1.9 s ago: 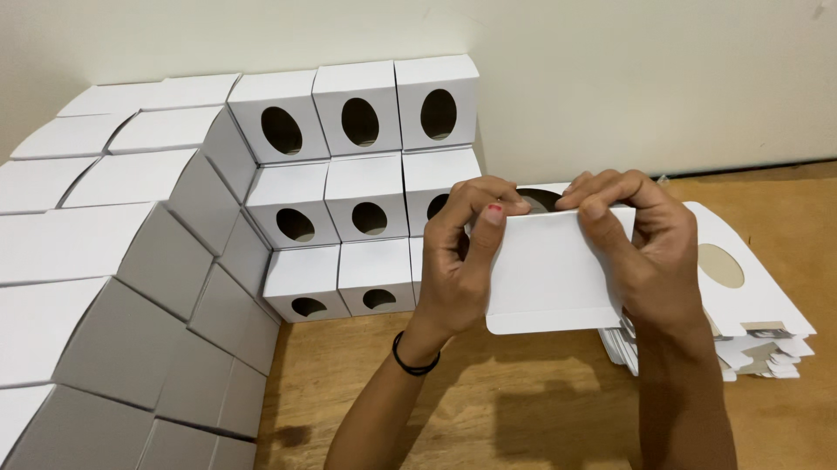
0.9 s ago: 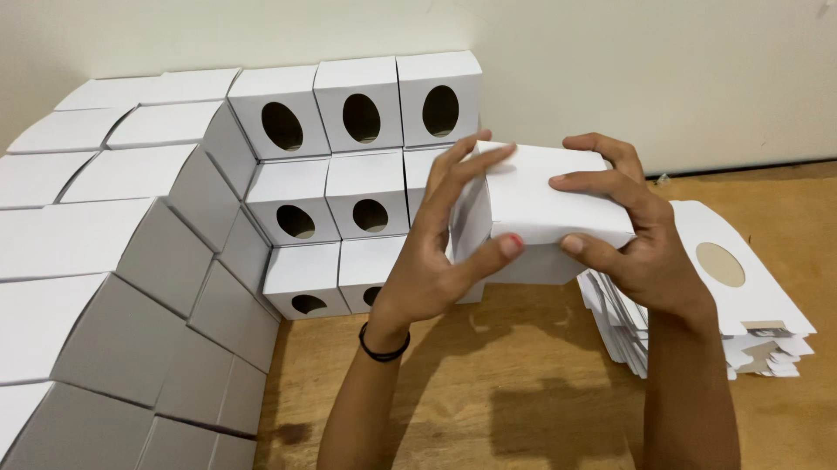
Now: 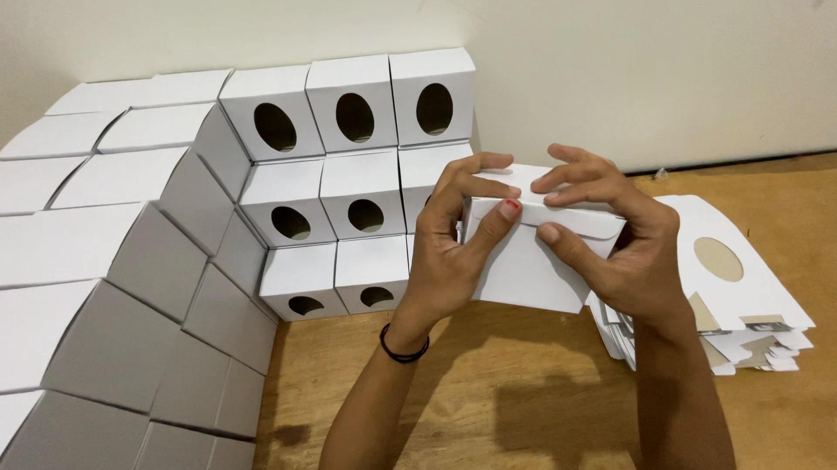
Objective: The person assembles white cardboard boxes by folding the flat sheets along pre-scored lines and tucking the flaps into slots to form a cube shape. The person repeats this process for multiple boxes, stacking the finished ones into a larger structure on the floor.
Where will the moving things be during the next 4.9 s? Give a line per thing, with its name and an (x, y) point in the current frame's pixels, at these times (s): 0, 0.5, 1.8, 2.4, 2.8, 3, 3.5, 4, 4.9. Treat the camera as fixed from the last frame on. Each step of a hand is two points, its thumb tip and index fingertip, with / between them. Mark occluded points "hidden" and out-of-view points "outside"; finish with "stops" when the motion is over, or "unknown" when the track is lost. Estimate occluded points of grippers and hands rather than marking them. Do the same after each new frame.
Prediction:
white cardboard box with oval window: (539, 236) (548, 244) (559, 232) (538, 224) (536, 221) (526, 215) (535, 221) (544, 235) (549, 245)
left hand: (516, 211)/(517, 206) (534, 228)/(513, 170) (577, 292)/(517, 177) (570, 276)/(496, 192) (581, 272)/(521, 213) (587, 271)/(541, 225) (583, 284)/(561, 249) (587, 302)/(568, 252) (584, 321)/(547, 244)
right hand: (544, 233)/(553, 210) (567, 218)/(568, 197) (579, 194)/(594, 169) (582, 194)/(593, 176) (555, 215)/(570, 181) (569, 207)/(578, 174) (578, 203)/(582, 174) (589, 201)/(595, 182) (601, 189)/(572, 173)

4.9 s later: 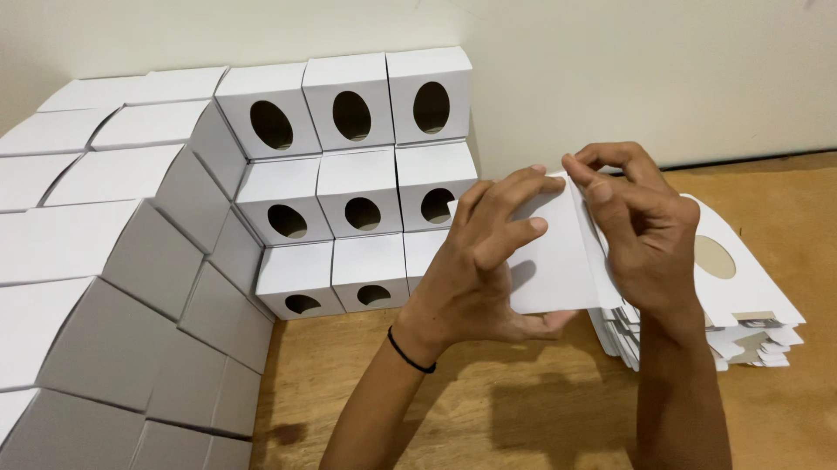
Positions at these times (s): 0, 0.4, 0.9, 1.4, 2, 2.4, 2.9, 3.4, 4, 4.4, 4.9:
white cardboard box with oval window: (547, 242) (536, 234) (495, 191) (559, 226) (538, 160) (519, 173) (449, 146) (295, 139) (254, 147) (254, 148) (262, 144)
left hand: (581, 317)/(545, 240) (572, 308)/(555, 244) (554, 233)/(504, 209) (518, 231)/(512, 176) (559, 251)/(476, 137) (466, 206)/(473, 158) (391, 183)/(395, 138) (274, 188)/(233, 163) (293, 216)/(229, 203) (297, 209)/(236, 198) (304, 196)/(254, 190)
right hand: (598, 186)/(569, 170) (602, 255)/(591, 210) (536, 235)/(541, 163) (638, 212)/(604, 191) (576, 197)/(620, 118) (586, 178)/(604, 107) (496, 188)/(515, 129) (345, 174)/(342, 120) (310, 185)/(303, 138) (306, 189)/(302, 156) (326, 184)/(322, 160)

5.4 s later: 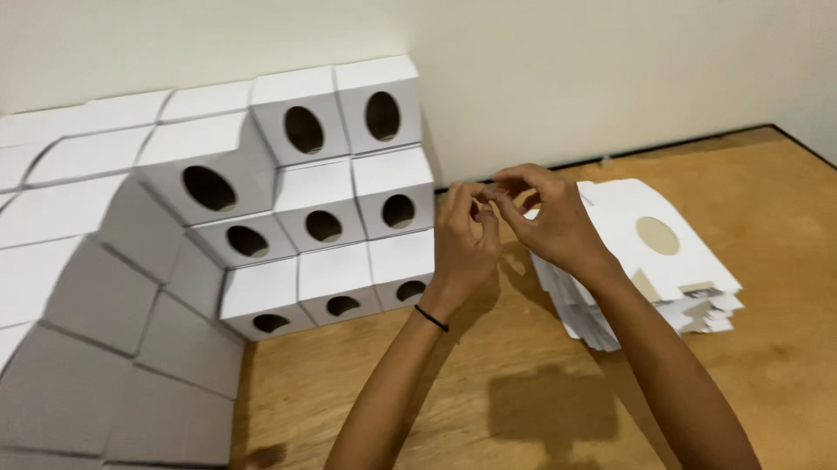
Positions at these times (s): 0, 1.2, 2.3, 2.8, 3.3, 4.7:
white cardboard box blank with oval window: (641, 244) (650, 178) (448, 166) (465, 173) (485, 192) (477, 176)
left hand: (483, 213)/(495, 207) (610, 192)/(565, 150) (463, 251)/(428, 133) (428, 232)/(396, 122) (451, 250)/(432, 148) (420, 184)/(396, 150)
right hand: (496, 203)/(494, 186) (740, 167)/(724, 173) (440, 261)/(450, 162) (465, 314)/(465, 198) (505, 286)/(507, 203) (524, 263)/(504, 158)

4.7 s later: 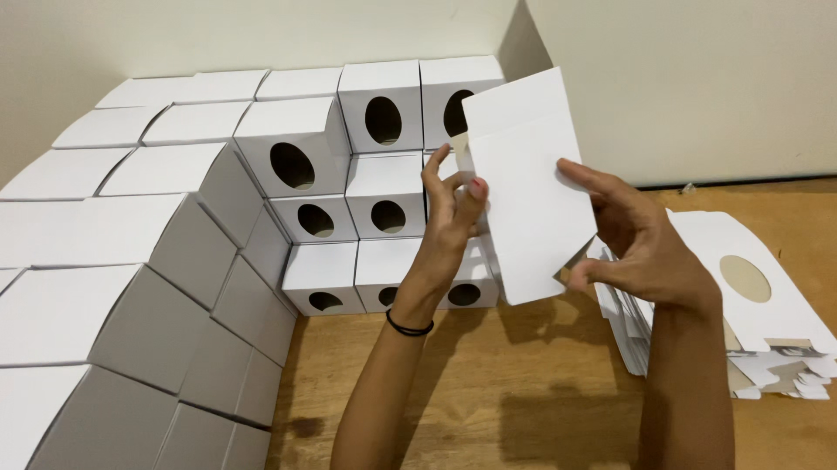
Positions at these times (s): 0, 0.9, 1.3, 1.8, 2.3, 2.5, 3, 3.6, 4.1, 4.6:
white cardboard box blank with oval window: (530, 189) (558, 146) (560, 152) (505, 149) (541, 143) (567, 135) (545, 168) (560, 215) (568, 217) (551, 203)
left hand: (475, 190)/(452, 153) (510, 223)/(506, 149) (526, 224)/(445, 167) (514, 201)/(437, 171) (495, 212)/(450, 163) (539, 246)/(428, 139) (528, 240)/(470, 164) (576, 281)/(525, 192) (574, 303)/(586, 242) (564, 289)/(523, 220)
right hand: (570, 287)/(564, 175) (599, 174)/(625, 136) (620, 178)/(658, 148) (561, 195)/(540, 237) (592, 216)/(568, 223) (602, 174)/(606, 221) (595, 191)/(655, 128) (590, 185)/(611, 160) (610, 199)/(608, 172) (625, 195)/(642, 250)

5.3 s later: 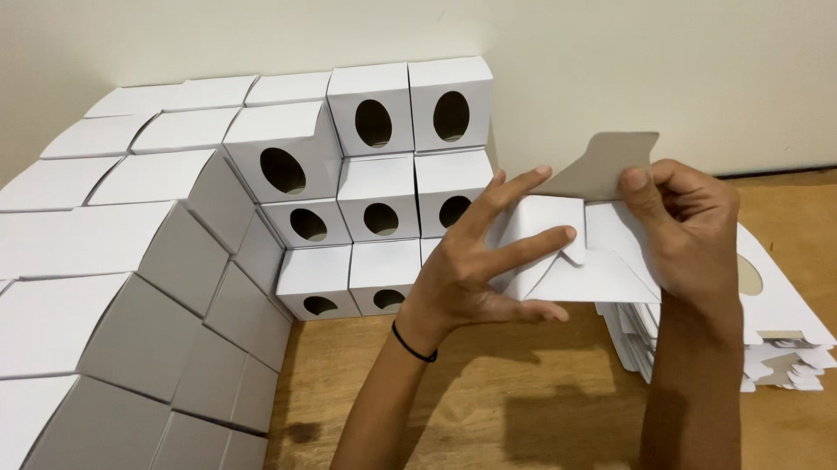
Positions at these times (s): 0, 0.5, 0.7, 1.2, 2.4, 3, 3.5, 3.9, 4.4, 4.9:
white cardboard box blank with oval window: (575, 242) (573, 235) (583, 234) (583, 226) (536, 200) (533, 201) (543, 188) (505, 174) (517, 171) (521, 154)
left hand: (571, 327)/(570, 244) (528, 223)/(511, 158) (527, 228)/(509, 159) (516, 221)/(502, 163) (504, 213)/(492, 167) (500, 209)/(484, 159) (535, 224)/(488, 150) (525, 218)/(443, 151) (540, 224)/(470, 166) (546, 228)/(476, 168)
right hand: (629, 177)/(627, 209) (592, 228)/(599, 236) (614, 227)/(615, 234) (625, 210)/(628, 223) (566, 232)/(591, 216) (558, 242)/(613, 129) (552, 216)/(592, 133) (553, 212)/(555, 148) (577, 194)/(578, 172) (578, 195)/(586, 163)

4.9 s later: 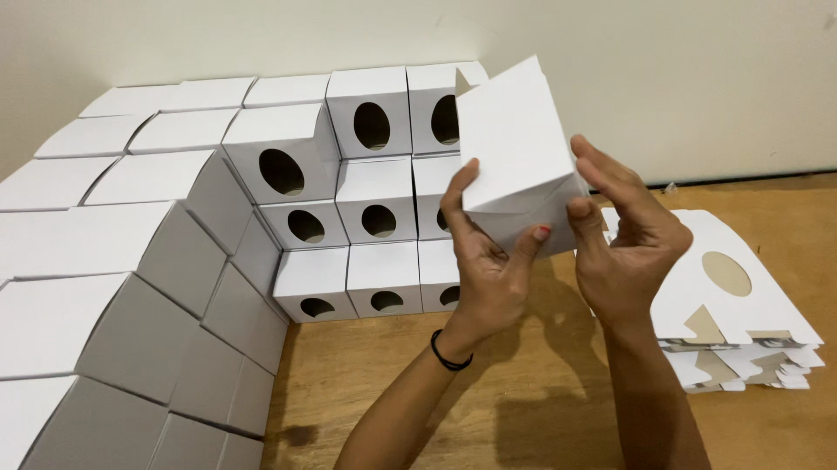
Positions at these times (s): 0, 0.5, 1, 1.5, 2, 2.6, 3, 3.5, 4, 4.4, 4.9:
white cardboard box blank with oval window: (519, 159) (500, 137) (579, 203) (533, 225) (523, 224) (523, 226) (515, 226) (508, 232) (531, 273) (538, 279) (527, 280)
left hand: (543, 231)/(475, 173) (537, 242)/(410, 174) (527, 294)/(443, 150) (533, 256)/(439, 140) (536, 290)/(437, 137) (538, 275)/(450, 143) (527, 256)/(441, 139) (515, 249)/(439, 141) (517, 290)/(523, 189) (529, 315)/(542, 204) (504, 297)/(536, 208)
right hand: (575, 200)/(582, 168) (627, 205)/(578, 137) (608, 267)/(614, 155) (542, 231)/(554, 184) (576, 226)/(559, 223) (559, 254)/(552, 252) (556, 236)/(558, 251) (561, 243)/(561, 253) (574, 212)/(585, 194) (571, 249)/(563, 250) (570, 245)/(565, 261)

